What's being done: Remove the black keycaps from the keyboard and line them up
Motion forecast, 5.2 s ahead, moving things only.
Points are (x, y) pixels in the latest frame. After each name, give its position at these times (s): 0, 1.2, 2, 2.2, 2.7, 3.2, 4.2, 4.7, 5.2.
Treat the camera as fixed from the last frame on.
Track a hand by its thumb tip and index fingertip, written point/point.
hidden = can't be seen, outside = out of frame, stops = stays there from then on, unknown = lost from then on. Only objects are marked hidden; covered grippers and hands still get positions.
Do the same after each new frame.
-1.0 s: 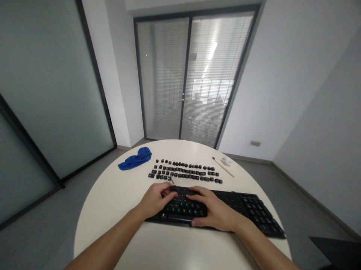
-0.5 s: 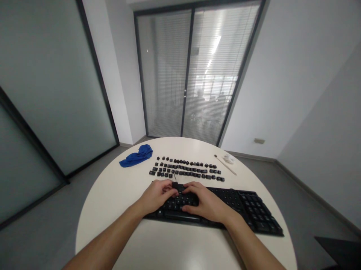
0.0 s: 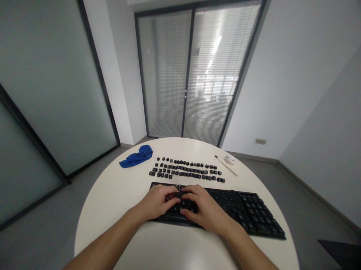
metal keycap puller tool: (179, 191) (179, 194) (174, 188) (173, 191) (172, 192) (171, 194) (181, 213) (176, 211) (176, 214)
black keycap: hidden hidden hidden hidden hidden (187, 201) (185, 197) (186, 190) (177, 177)
left hand: (179, 200)/(179, 202) (178, 198)/(183, 205) (178, 194)/(182, 194) (178, 196)/(182, 196) (176, 194)/(183, 194) (177, 198)/(183, 199) (179, 208)/(187, 209) (175, 206)/(185, 206) (174, 208)/(185, 207)
right hand: (183, 212)/(179, 201) (181, 205)/(175, 202) (181, 200)/(180, 196) (182, 198)/(180, 194) (184, 198)/(178, 193) (187, 201)/(185, 204) (185, 198)/(182, 195) (187, 191)/(184, 187) (179, 178)/(177, 175)

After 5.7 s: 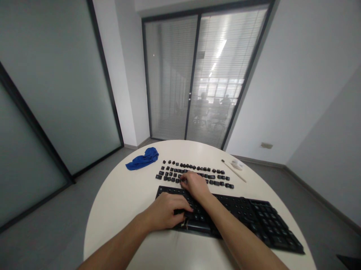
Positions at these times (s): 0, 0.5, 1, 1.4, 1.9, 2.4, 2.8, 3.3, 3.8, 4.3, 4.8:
black keyboard: (224, 217) (224, 217) (218, 216) stops
metal keycap puller tool: (185, 220) (185, 210) (182, 185) (180, 188) (182, 190) (183, 196) (182, 192) (184, 194) (184, 196) (184, 196) (181, 191)
left hand: (183, 215)/(194, 214) (185, 210)/(192, 208) (183, 189)/(182, 196) (183, 191)/(182, 198) (185, 194)/(183, 201) (184, 205)/(186, 205) (184, 200)/(183, 203) (185, 202)/(186, 206) (185, 202)/(188, 207) (185, 202)/(187, 207) (183, 196)/(185, 201)
right hand: (183, 182)/(181, 180) (193, 203)/(188, 189) (197, 235)/(187, 195) (192, 234)/(186, 199) (192, 235)/(186, 201) (191, 231)/(186, 201) (191, 218)/(186, 207) (184, 210)/(185, 209) (184, 210)/(183, 207) (184, 209)/(184, 207) (185, 205)/(184, 204)

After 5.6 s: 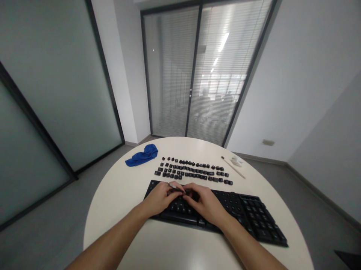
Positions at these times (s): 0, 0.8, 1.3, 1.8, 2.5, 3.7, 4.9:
metal keycap puller tool: (177, 188) (175, 185) (174, 185) (175, 186) (182, 187) (186, 189) (182, 186)
black keycap: (185, 194) (188, 184) (185, 178) stops
left hand: (181, 192)/(187, 193) (181, 192)/(184, 195) (181, 194)/(183, 194) (181, 194)/(183, 194) (184, 194)/(184, 198) (186, 196)/(186, 203) (185, 191)/(188, 195)
right hand: (186, 197)/(182, 191) (189, 186)/(187, 181) (188, 181)/(184, 179) (187, 181)/(184, 176) (197, 227)/(188, 199) (189, 208)/(186, 204) (189, 198)/(185, 196)

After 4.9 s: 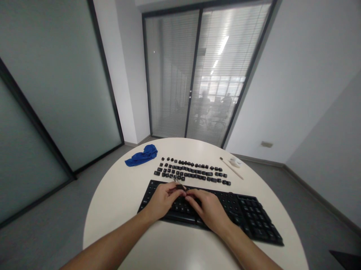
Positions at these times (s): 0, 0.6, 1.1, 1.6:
black keycap: hidden (188, 195) (190, 192) (194, 183)
right hand: (187, 198)/(184, 196) (190, 198)/(186, 193) (191, 195)/(189, 192) (194, 185)/(192, 183)

